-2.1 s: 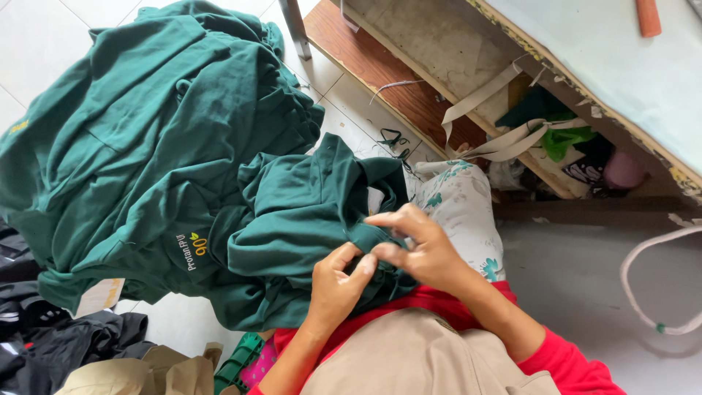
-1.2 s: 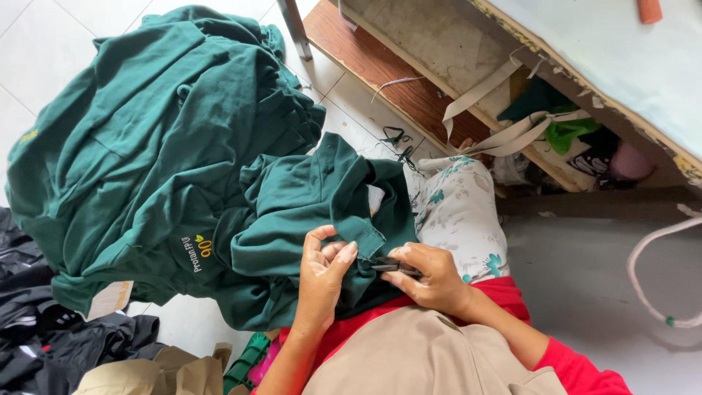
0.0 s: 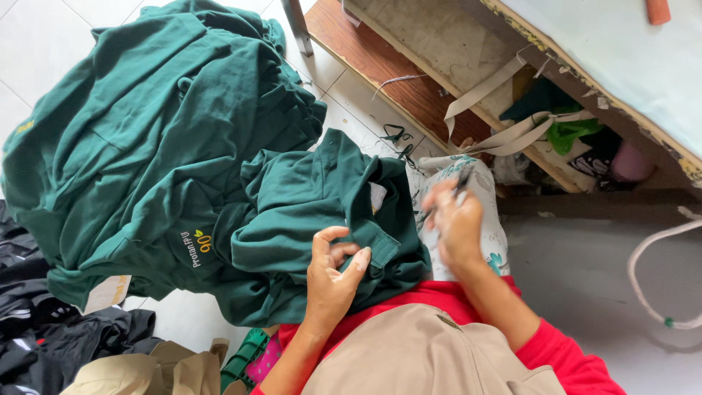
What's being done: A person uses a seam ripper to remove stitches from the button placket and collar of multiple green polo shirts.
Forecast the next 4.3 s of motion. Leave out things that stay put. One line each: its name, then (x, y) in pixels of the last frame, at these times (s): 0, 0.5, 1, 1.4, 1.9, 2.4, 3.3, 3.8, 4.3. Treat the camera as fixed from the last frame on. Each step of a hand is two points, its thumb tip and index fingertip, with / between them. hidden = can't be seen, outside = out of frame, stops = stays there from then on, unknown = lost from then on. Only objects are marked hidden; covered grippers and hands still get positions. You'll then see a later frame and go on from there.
black thread snips: (462, 182) (406, 228) (418, 216) (390, 198) (391, 156) (377, 199) (396, 264) (388, 261) (415, 229)
left hand: (366, 254)/(347, 236) (371, 260)/(350, 220) (313, 242)/(331, 234) (330, 256)/(340, 249) (351, 291)/(337, 296) (370, 284)/(359, 250) (371, 269)/(382, 252) (372, 270)/(383, 255) (370, 273)/(365, 253)
right hand: (442, 191)/(438, 194) (377, 237)/(372, 225) (394, 223)/(385, 221) (365, 205)/(362, 189) (381, 181)/(384, 184) (357, 188)/(353, 194) (389, 271)/(400, 269) (389, 263)/(397, 274) (397, 223)/(397, 234)

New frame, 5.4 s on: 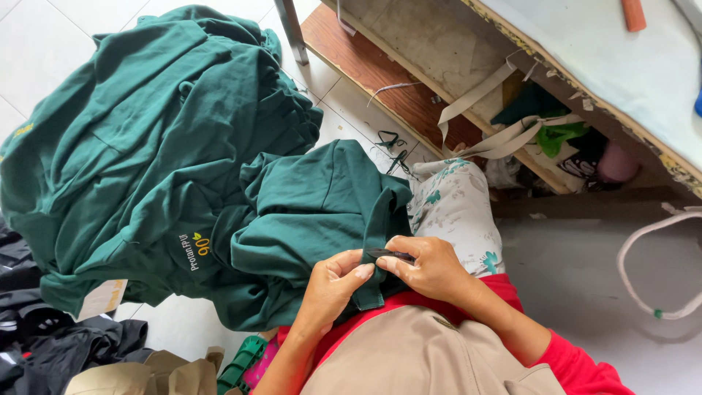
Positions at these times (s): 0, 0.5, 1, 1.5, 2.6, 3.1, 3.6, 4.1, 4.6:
green polo shirt: (324, 223) (329, 219) (329, 224) (330, 229) (325, 227) (316, 229) (314, 228) (309, 223) (318, 223)
black thread snips: (389, 256) (387, 254) (407, 204) (404, 210) (398, 229) (385, 235) (385, 231) (383, 234) (407, 224)
left hand: (370, 268)/(382, 254) (373, 270)/(383, 265) (338, 267)/(349, 253) (348, 250)/(334, 211) (365, 239)/(369, 229) (359, 236)/(363, 223) (355, 238)/(358, 223) (358, 244)/(360, 231) (361, 243)/(363, 232)
right hand: (383, 261)/(393, 262) (370, 256)/(369, 253) (388, 217)/(382, 197) (384, 224)/(393, 230) (395, 237)/(392, 220) (380, 241)/(377, 227) (373, 233)/(369, 222) (372, 235)/(373, 233) (387, 224)/(390, 225)

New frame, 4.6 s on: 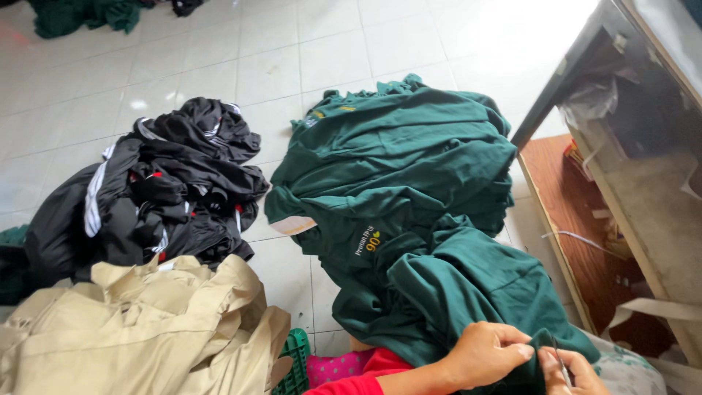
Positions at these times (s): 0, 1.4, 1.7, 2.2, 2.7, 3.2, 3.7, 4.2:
green polo shirt: (483, 302) (456, 297) (466, 296) (471, 293) (483, 291) (495, 291) (498, 295) (493, 296)
black thread snips: (564, 371) (527, 293) (519, 308) (508, 319) (525, 358) (535, 330) (542, 338) (563, 357)
left hand: (530, 350)/(529, 342) (466, 307)/(479, 303) (466, 312)/(475, 307) (465, 317)/(468, 307) (483, 314)/(491, 312) (499, 323)/(511, 321) (506, 331)/(514, 328) (509, 339)/(515, 331)
right hand: (543, 354)/(541, 357) (501, 296)/(515, 314) (491, 315)/(496, 324) (479, 326)/(480, 335) (512, 358)/(507, 351) (530, 330)/(533, 332) (537, 343)/(542, 340) (528, 358)/(545, 330)

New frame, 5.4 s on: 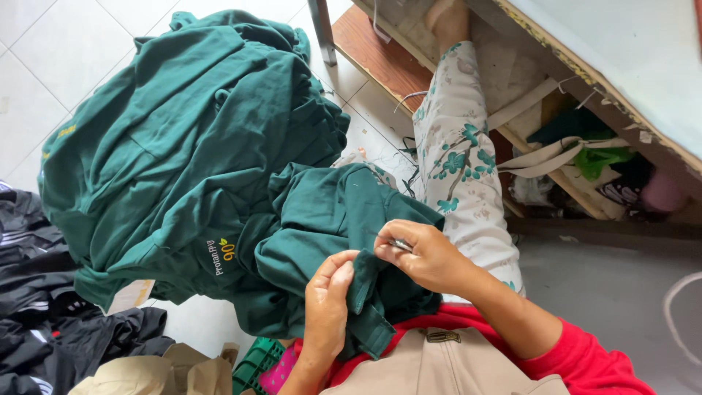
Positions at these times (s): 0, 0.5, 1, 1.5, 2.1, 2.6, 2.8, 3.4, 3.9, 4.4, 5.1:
black thread snips: (401, 246) (399, 297) (397, 261) (401, 262) (389, 263) (401, 262) (407, 270) (421, 215) (395, 227) (431, 157) (374, 255)
left hand: (348, 266)/(362, 257) (356, 259)/(366, 257) (363, 267)/(373, 259) (368, 269)/(378, 259) (359, 261)/(372, 258) (363, 264)/(376, 259) (369, 274)/(378, 262) (368, 271)/(381, 265) (369, 265)/(379, 258) (370, 271)/(375, 257) (345, 251)/(366, 255)
right hand: (378, 249)/(381, 255) (386, 317)/(381, 298) (395, 268)/(398, 264) (394, 269)/(400, 273) (388, 268)/(399, 261) (393, 271)/(399, 263) (386, 276)/(376, 258) (396, 232)/(380, 208) (373, 235)/(391, 248) (412, 173)/(399, 147) (359, 262)/(357, 253)

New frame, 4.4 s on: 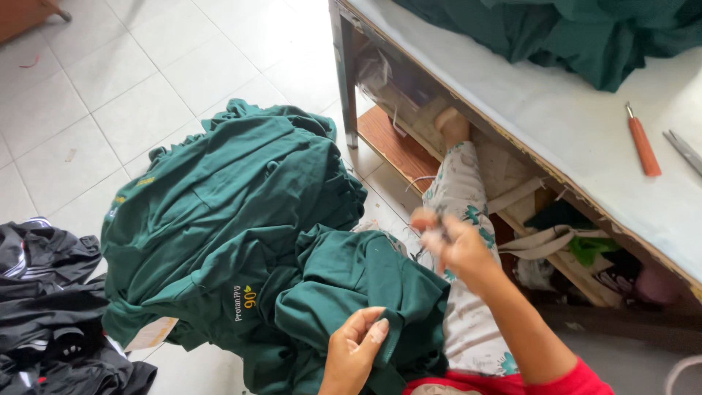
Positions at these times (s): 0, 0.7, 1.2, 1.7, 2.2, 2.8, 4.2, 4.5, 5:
black thread snips: (441, 228) (390, 309) (403, 289) (412, 302) (423, 298) (409, 288) (419, 309) (440, 264) (428, 303)
left hand: (384, 325)/(388, 314) (363, 305)/(381, 312) (386, 320)/(385, 305) (376, 312)/(380, 302) (381, 317)/(380, 304) (382, 317)/(386, 306) (389, 300)/(387, 309) (390, 301)/(397, 285) (383, 296)/(389, 295)
right hand: (425, 240)/(415, 219) (376, 315)/(374, 306) (395, 282)/(399, 281) (404, 312)/(412, 307) (404, 301)/(410, 301) (389, 296)/(384, 300) (397, 303)/(401, 308) (418, 273)/(422, 283) (399, 301)/(400, 292)

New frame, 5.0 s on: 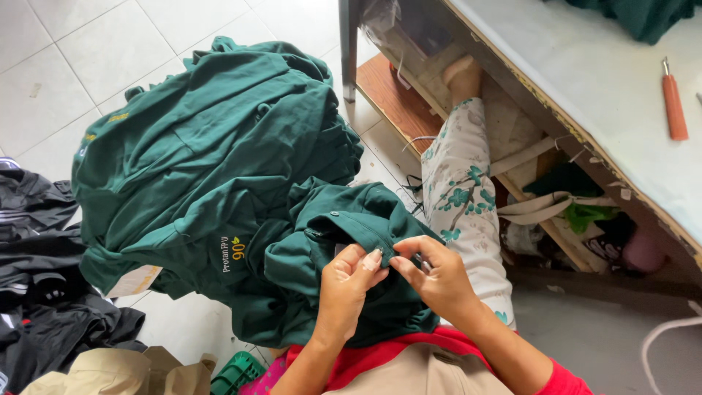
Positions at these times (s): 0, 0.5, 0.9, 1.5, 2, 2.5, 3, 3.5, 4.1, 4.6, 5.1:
black thread snips: (423, 263) (435, 258) (421, 264) (417, 253) (418, 264) (414, 253) (426, 242) (419, 249) (414, 303) (429, 266) (421, 271)
left hand: (378, 254)/(384, 254) (382, 256)/(387, 248) (383, 256)/(386, 248) (387, 261)/(387, 254) (384, 261)/(384, 253) (384, 262)/(385, 246) (386, 263)/(389, 250) (388, 265)/(389, 255) (384, 262)/(384, 254) (385, 263)/(386, 256) (390, 267)/(391, 258)
right hand: (394, 261)/(396, 252) (412, 241)/(422, 250) (397, 265)/(393, 251) (398, 262)/(400, 270) (400, 262)/(407, 273) (401, 256)/(413, 267) (397, 251)/(400, 261) (396, 260)/(395, 268) (388, 308)/(387, 313) (421, 277)/(427, 262) (413, 281)/(420, 266)

